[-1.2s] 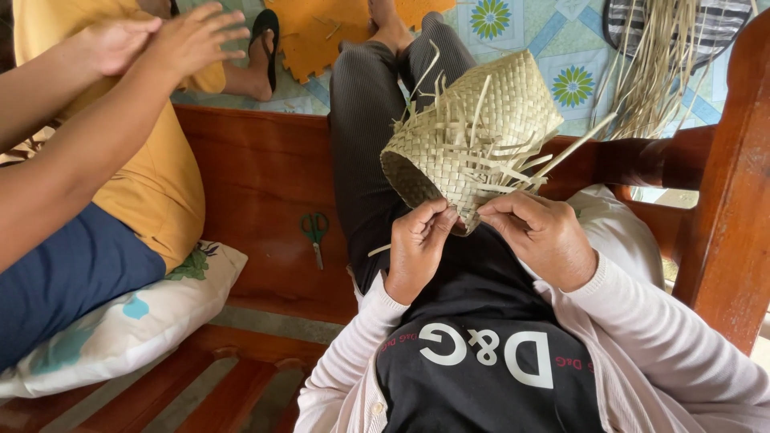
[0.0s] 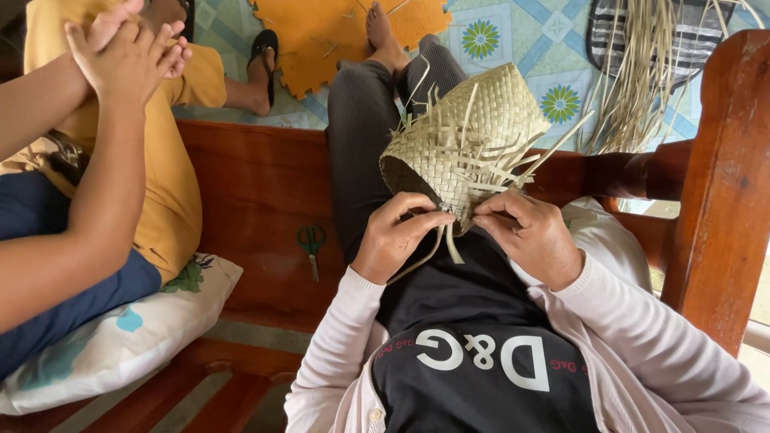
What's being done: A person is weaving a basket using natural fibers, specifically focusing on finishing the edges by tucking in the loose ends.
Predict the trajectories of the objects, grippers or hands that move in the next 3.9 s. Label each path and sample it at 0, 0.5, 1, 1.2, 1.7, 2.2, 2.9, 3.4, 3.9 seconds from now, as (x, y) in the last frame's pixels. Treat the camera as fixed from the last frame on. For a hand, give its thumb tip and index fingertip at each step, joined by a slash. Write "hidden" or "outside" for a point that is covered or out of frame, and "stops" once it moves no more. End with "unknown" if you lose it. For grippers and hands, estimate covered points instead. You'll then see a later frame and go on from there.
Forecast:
left hand: (440, 213)/(453, 212) (420, 304)/(426, 305) (443, 225)/(440, 216) (441, 221)/(439, 212) (445, 217)/(440, 211) (442, 215)/(438, 213) (448, 220)/(449, 206) (443, 214)/(425, 213) (441, 202)/(430, 204)
right hand: (480, 215)/(482, 208) (476, 215)/(476, 210) (475, 217)/(475, 210) (474, 221)/(474, 213) (474, 222)/(474, 215) (472, 223)/(471, 216) (469, 226)/(468, 217) (469, 223)/(469, 217) (474, 220)/(464, 209)

